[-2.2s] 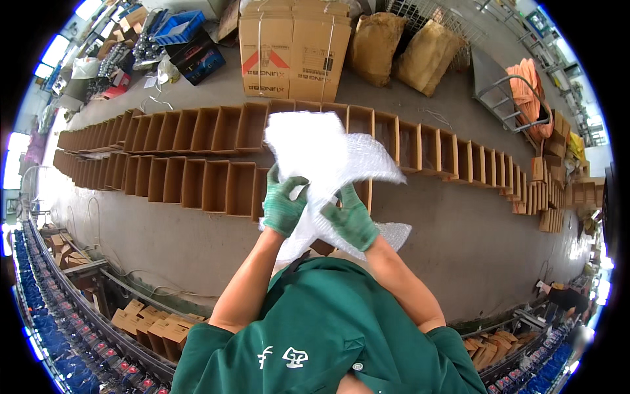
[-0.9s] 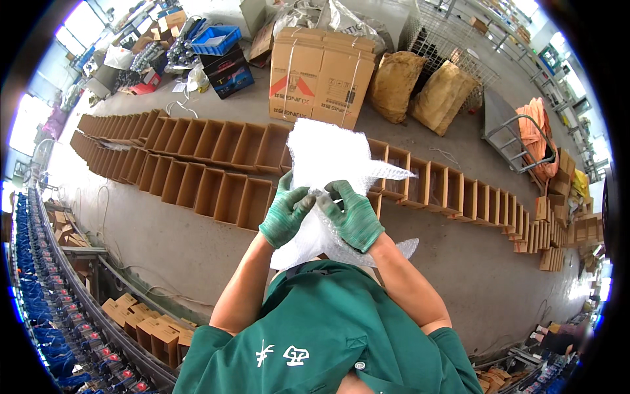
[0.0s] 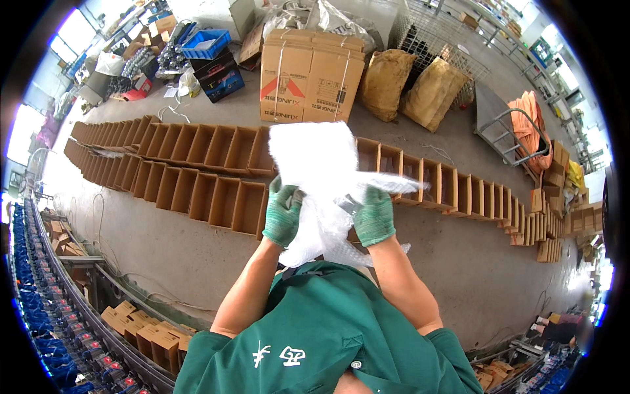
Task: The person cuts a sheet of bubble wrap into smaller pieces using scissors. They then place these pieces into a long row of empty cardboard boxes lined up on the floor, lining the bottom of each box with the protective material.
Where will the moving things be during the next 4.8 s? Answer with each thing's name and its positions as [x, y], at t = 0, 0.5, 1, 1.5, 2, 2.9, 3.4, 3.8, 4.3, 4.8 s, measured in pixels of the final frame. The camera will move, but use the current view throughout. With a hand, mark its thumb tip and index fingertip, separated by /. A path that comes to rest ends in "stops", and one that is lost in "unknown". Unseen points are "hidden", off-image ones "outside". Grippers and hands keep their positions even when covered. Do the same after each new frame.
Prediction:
stack of bubble wrap sheets: [315, 177] [275, 191] [278, 217] [283, 239] [352, 205] [345, 225] [298, 251] [230, 262] [257, 246] [267, 247]
bubble wrap sheet: [384, 184] [416, 186] [452, 128] [351, 183] [272, 227] [355, 195] [352, 218] [358, 237] [361, 237] [359, 241]
left hand: [301, 193]/[304, 191] [241, 194]/[243, 188] [264, 214]/[260, 215] [279, 237]/[276, 234] [327, 222]/[331, 216] [330, 229]/[332, 220] [284, 254]/[282, 251] [211, 261]/[210, 261] [240, 242]/[231, 245] [248, 248]/[246, 236]
right hand: [351, 190]/[348, 184] [457, 168]/[452, 158] [501, 106]/[503, 94] unknown

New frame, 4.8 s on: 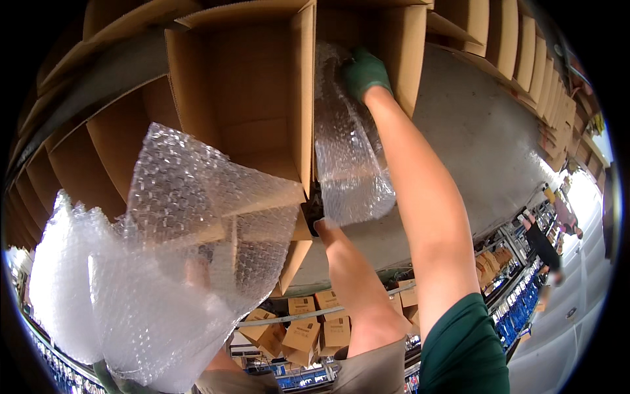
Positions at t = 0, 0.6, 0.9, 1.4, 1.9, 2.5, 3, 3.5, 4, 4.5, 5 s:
stack of bubble wrap sheets: [138, 291] [142, 278] [145, 278] [147, 266] [156, 260] [155, 255] [145, 283] [174, 263] [154, 283] [197, 313] [202, 303]
bubble wrap sheet: [348, 143] [377, 104] [368, 96] [351, 118] [349, 123] [358, 118] [342, 90] hidden hidden hidden hidden
left hand: [121, 375]/[100, 363] [112, 360]/[106, 337] [117, 355]/[113, 332] [121, 347]/[112, 322] [129, 346]/[115, 312] [122, 350]/[108, 315] [118, 379]/[101, 342] [153, 333]/[149, 326] [152, 330]/[154, 326] [172, 306]/[173, 306] [177, 281]/[181, 278]
right hand: [349, 60]/[354, 51] [405, 3]/outside [390, 7]/[395, 4] [363, 32]/[363, 27] [368, 39]/[364, 33] [334, 63]/[338, 35] [331, 79]/[328, 58] [397, 146]/[398, 129] [289, 236]/[302, 197] [327, 355]/[307, 311] [269, 346]/[219, 335]

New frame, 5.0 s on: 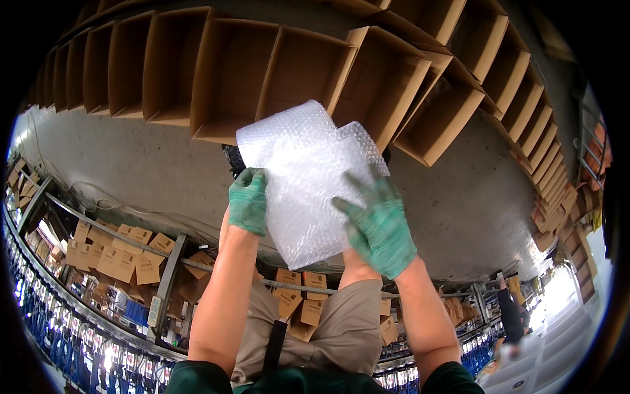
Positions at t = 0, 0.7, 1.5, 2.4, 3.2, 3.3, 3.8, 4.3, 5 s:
stack of bubble wrap sheets: [300, 182] [297, 184] [349, 152] [305, 182] [220, 177] [207, 187] [255, 175] [189, 178] [234, 160]
bubble wrap sheet: hidden [333, 192] [343, 264] [384, 206] [352, 96] [364, 98] [343, 89] [344, 85] [346, 64]
left hand: [263, 170]/[267, 170] [259, 174]/[261, 165] [349, 187]/[347, 164] [290, 181]/[282, 189] [165, 203]/[166, 210] [147, 203]/[156, 195] [179, 169]/[185, 163] [179, 162]/[184, 155] [181, 156]/[186, 147]
right hand: [351, 221]/[344, 184] [355, 254]/[333, 238] [346, 337]/[323, 321] [408, 238]/[382, 215] [398, 82]/[396, 73] [401, 102]/[399, 99] [384, 62]/[382, 50] [385, 82]/[387, 87] [357, 93]/[353, 88]

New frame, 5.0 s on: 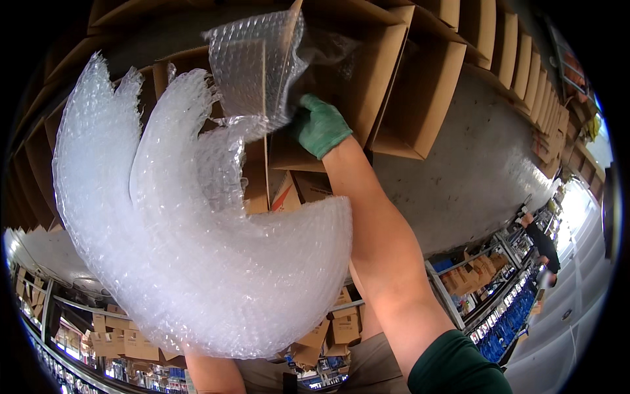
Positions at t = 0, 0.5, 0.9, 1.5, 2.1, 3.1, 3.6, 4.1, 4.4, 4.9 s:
stack of bubble wrap sheets: [187, 246] [191, 237] [190, 233] [171, 238] [170, 231] [136, 254] [292, 192] [480, 181] [499, 206] [472, 206]
bubble wrap sheet: [271, 69] [316, 75] [335, 84] [327, 107] [325, 77] [363, 61] stops
open cardboard box with red print: [300, 189] [300, 189] [300, 189] [300, 189] [300, 189] [414, 277] [469, 156] [472, 113] stops
left hand: [130, 272]/[134, 254] [131, 266]/[134, 248] [128, 262]/[131, 244] [126, 257]/[129, 239] [122, 242]/[124, 223] [141, 242]/[130, 215] [215, 256]/[191, 206] [468, 247]/[439, 204] [516, 259]/[470, 202] [471, 252]/[466, 211]
right hand: [299, 99]/[293, 95] [328, 96]/[332, 83] [339, 119]/[344, 114] [314, 43]/[316, 33] [302, 95]/[298, 69] [490, 281]/[491, 251] [505, 114]/[501, 103] [460, 290]/[486, 211] [493, 264]/[494, 212] [489, 239]/[481, 217]

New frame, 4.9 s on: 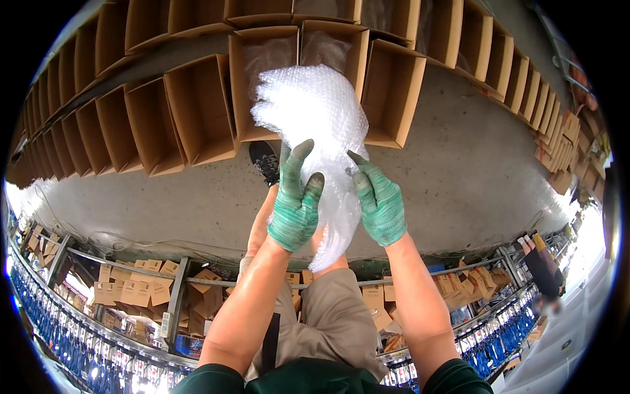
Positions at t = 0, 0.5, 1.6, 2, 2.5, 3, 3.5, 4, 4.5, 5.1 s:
stack of bubble wrap sheets: [320, 143] [297, 152] [342, 157] [412, 158] [378, 196] [269, 152] [272, 127] [268, 131] [289, 132] [276, 191]
bubble wrap sheet: hidden [375, 173] [505, 127] [486, 163] [436, 174] [383, 106] [386, 112] [379, 104] hidden hidden
left hand: [323, 180]/[306, 144] [280, 178]/[254, 135] [324, 190]/[327, 146] [403, 162]/[391, 138] [363, 200]/[381, 168] [259, 185]/[234, 160] [243, 167]/[223, 152] [225, 177]/[220, 163] [272, 164]/[265, 144] [242, 183]/[256, 184]
right hand: [355, 177]/[352, 160] [397, 177]/[400, 164] [512, 170]/[510, 148] [417, 216]/[412, 196] [420, 199]/[407, 185] [403, 72]/[399, 65] [377, 56]/[382, 45] [370, 82]/[368, 72] [362, 125]/[335, 88] [281, 78]/[296, 53]

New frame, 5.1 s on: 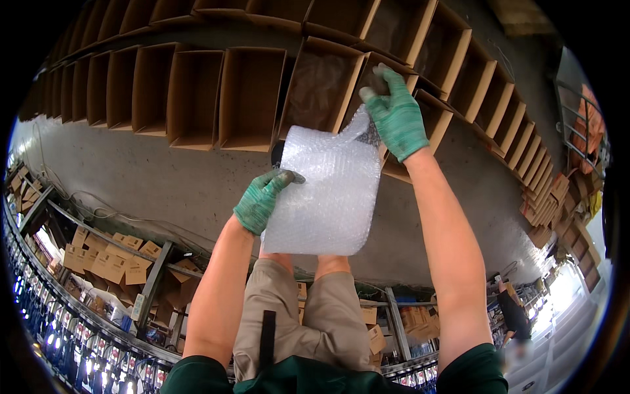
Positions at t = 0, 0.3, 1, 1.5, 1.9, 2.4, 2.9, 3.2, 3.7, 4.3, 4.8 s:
stack of bubble wrap sheets: [325, 192] [334, 194] [353, 200] [340, 200] [248, 176] [122, 185] [124, 192] [138, 162] [140, 152] [152, 131] [203, 116]
bubble wrap sheet: hidden hidden hidden hidden [322, 253] [232, 118] [265, 118] [270, 112] [258, 77] [268, 80] [215, 52]
left hand: [291, 177]/[300, 182] [308, 187]/[316, 183] [341, 207]/[339, 186] [341, 221]/[317, 173] [253, 208]/[229, 173] [130, 208]/[116, 199] [127, 212]/[117, 206] [135, 187]/[121, 180] [138, 176]/[124, 169] [156, 170]/[139, 160] [194, 154]/[160, 118]
right hand: [361, 98]/[374, 81] [352, 169]/[359, 143] [357, 191]/[355, 179] [360, 223]/[353, 195] [346, 233]/[319, 210] [261, 77]/[263, 72] [283, 69]/[283, 62] [277, 60]/[275, 53] [255, 115]/[253, 88] [268, 81]/[268, 64] [237, 125]/[262, 103]

